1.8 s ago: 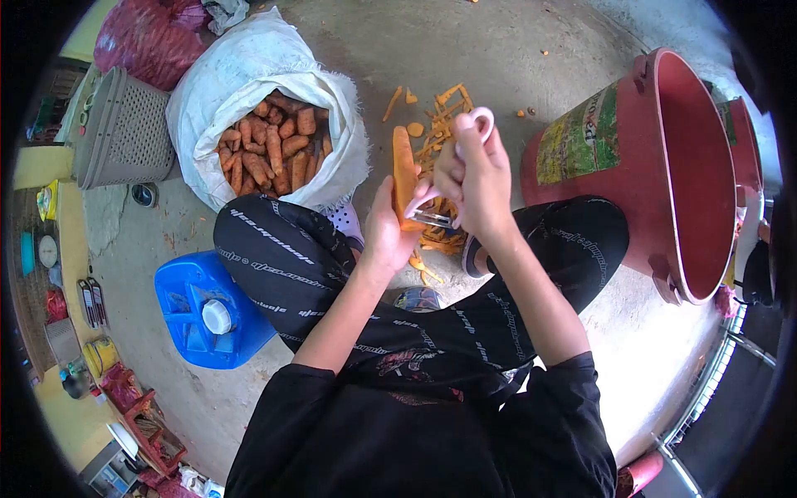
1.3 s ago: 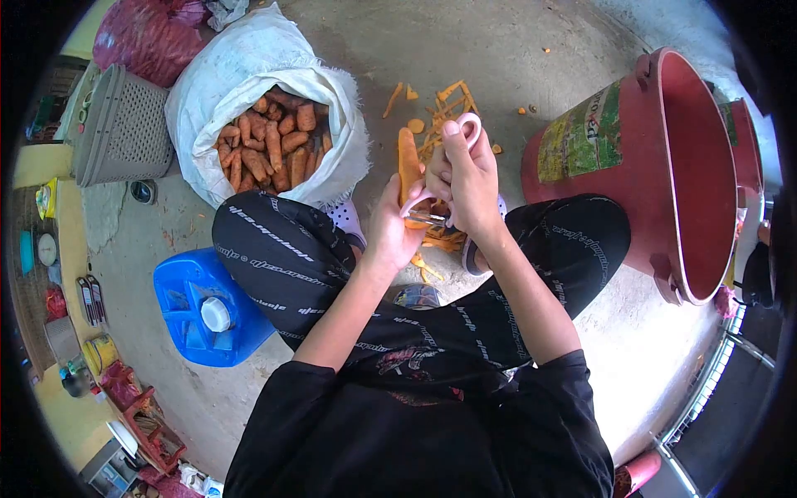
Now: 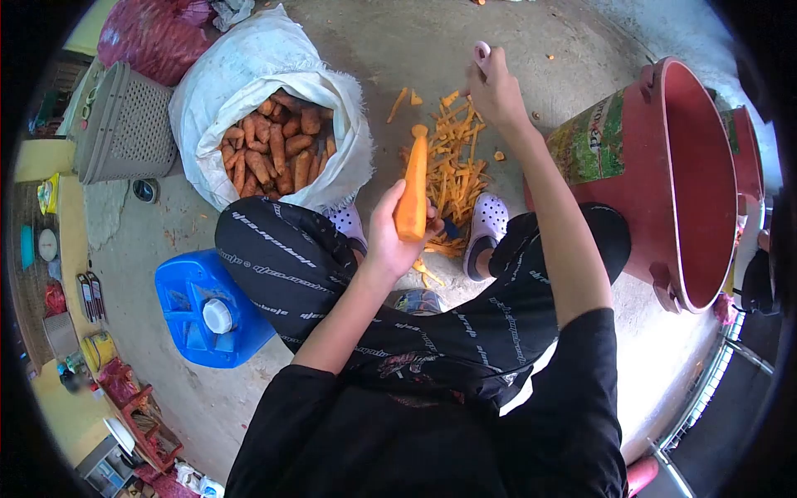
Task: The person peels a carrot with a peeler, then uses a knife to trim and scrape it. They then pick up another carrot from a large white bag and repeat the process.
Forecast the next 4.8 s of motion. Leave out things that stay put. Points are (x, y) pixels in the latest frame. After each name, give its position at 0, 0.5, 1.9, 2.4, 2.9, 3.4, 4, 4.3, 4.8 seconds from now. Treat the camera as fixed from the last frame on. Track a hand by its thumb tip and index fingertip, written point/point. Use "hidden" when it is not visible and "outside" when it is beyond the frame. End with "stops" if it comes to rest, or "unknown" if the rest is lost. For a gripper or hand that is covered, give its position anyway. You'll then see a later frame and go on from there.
peeled carrot: (413, 190) (415, 184) (433, 198) (409, 186) (412, 185) (427, 220) (421, 196) (419, 191) (418, 190)
pink vegetable peeler: (479, 68) (444, 191) (481, 93) (459, 186) (445, 189) (439, 142) (462, 125) (475, 116) (445, 194)
left hand: (400, 183)/(426, 182) (395, 186)/(419, 187) (412, 192)/(440, 198) (393, 178)/(423, 184) (399, 183)/(419, 198) (408, 195)/(436, 206) (406, 190)/(440, 199) (406, 186)/(436, 190) (398, 185)/(419, 211)
right hand: (470, 65)/(481, 64) (454, 137)/(454, 149) (477, 71)/(484, 77) (483, 129)/(477, 145) (459, 138)/(460, 151) (444, 101)/(448, 112) (475, 85)/(487, 80) (475, 80)/(480, 86) (454, 144)/(457, 155)

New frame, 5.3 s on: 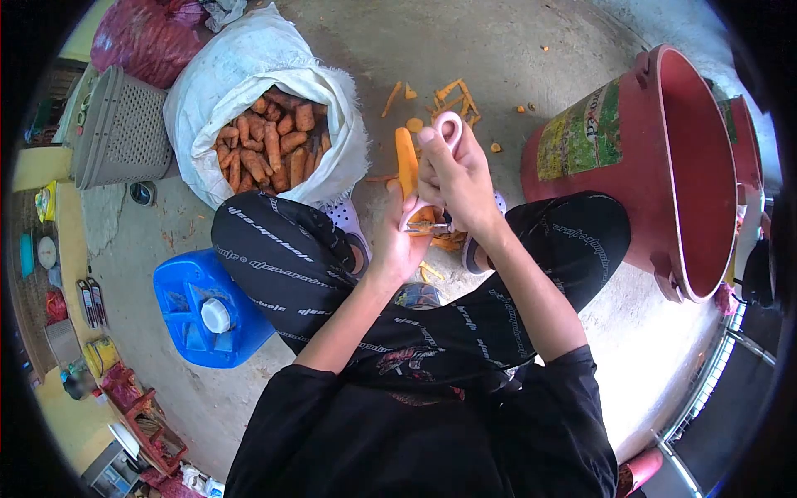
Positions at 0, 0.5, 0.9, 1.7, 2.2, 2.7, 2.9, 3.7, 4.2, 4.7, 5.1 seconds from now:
peeled carrot: (408, 177) (423, 211) (411, 199) (406, 173) (410, 209) (398, 196) (400, 187) (404, 202) (400, 183) (410, 219) (403, 210)
pink vegetable peeler: (431, 184) (430, 121) (445, 84) (431, 188) (418, 119) (461, 91) (428, 178) (449, 85) (415, 189) (429, 133) (418, 182)
left hand: (389, 181)/(416, 192) (402, 202)/(427, 201) (396, 199)/(419, 189) (390, 177)/(412, 186) (390, 191)/(421, 188) (383, 186)/(414, 177) (377, 179)/(414, 174) (391, 190)/(416, 185) (383, 195)/(404, 192) (394, 199)/(417, 197) (385, 195)/(405, 196)
right hand: (429, 132)/(435, 140) (432, 79)/(440, 88) (438, 62)/(446, 67) (433, 141)/(436, 147) (423, 68)/(426, 79) (464, 55)/(467, 65) (440, 115)/(444, 130) (441, 59)/(455, 66) (413, 133)/(417, 142) (435, 82)/(437, 97) (424, 127)/(430, 137)

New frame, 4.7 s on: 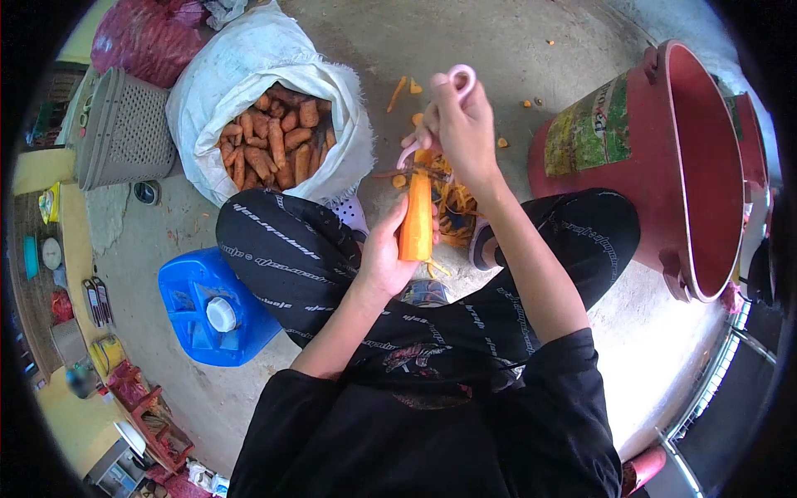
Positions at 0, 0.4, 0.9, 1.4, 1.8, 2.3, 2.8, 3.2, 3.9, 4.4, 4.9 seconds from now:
peeled carrot: (417, 217) (410, 208) (406, 204) (402, 193) (421, 213) (397, 197) (419, 214) (406, 191) (392, 193) (413, 180) (395, 175)
pink vegetable peeler: (436, 128) (425, 179) (457, 84) (419, 190) (453, 82) (437, 168) (441, 104) (443, 98) (436, 216) (450, 238) (444, 182)
left hand: (401, 196)/(423, 194) (391, 192)/(412, 193) (392, 195)/(420, 187) (393, 203)/(410, 200) (405, 209)/(432, 208) (379, 192)/(401, 193) (401, 209)/(426, 207) (401, 183)/(418, 183) (392, 172)/(403, 181) (366, 137)/(393, 144) (380, 144)/(400, 152)
right hand: (441, 76)/(444, 92) (431, 123)/(437, 133) (456, 54)/(464, 62) (415, 148)/(421, 154) (448, 56)/(460, 63) (443, 106)/(443, 119) (443, 63)/(446, 76) (421, 82)/(438, 92) (404, 237)/(427, 199) (446, 192)/(424, 199) (404, 178)/(415, 188)

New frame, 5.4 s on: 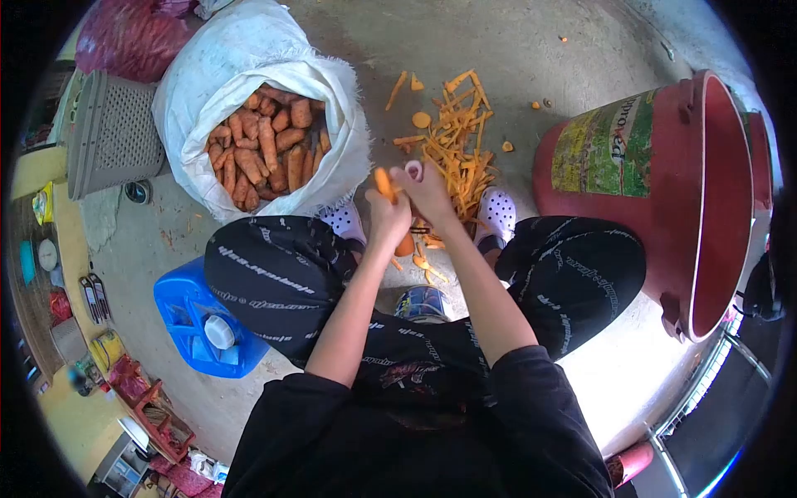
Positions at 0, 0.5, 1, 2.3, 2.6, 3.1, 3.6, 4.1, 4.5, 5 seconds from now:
peeled carrot: (391, 205) (397, 192) (408, 203) (418, 198) (417, 198) (405, 203) (405, 203) (416, 197) (411, 200) (423, 201)
pink vegetable peeler: (416, 178) (428, 200) (417, 206) hidden hidden hidden (420, 240) (411, 246) (409, 247) (420, 243)
blue-handled knife: hidden hidden (433, 208) (440, 196) (438, 201) (453, 192) (479, 170) (470, 189) (439, 211) hidden
left hand: (399, 190)/(389, 197) (408, 192)/(398, 202) (413, 209)/(400, 210) (423, 209)/(424, 199) (423, 210)/(422, 200) (420, 201)/(414, 198) (424, 201)/(414, 197) (419, 210)/(412, 181) (416, 208)/(400, 206) (433, 206)/(415, 200)
right hand: (396, 174)/(410, 182) (437, 194)/(440, 190) (424, 210)/(440, 210) (411, 219)/(454, 211) (409, 220)/(450, 214) (428, 197)/(450, 208) (466, 175)/(480, 164) (465, 208)/(472, 191) (444, 223)/(457, 220) (448, 230)/(453, 224)

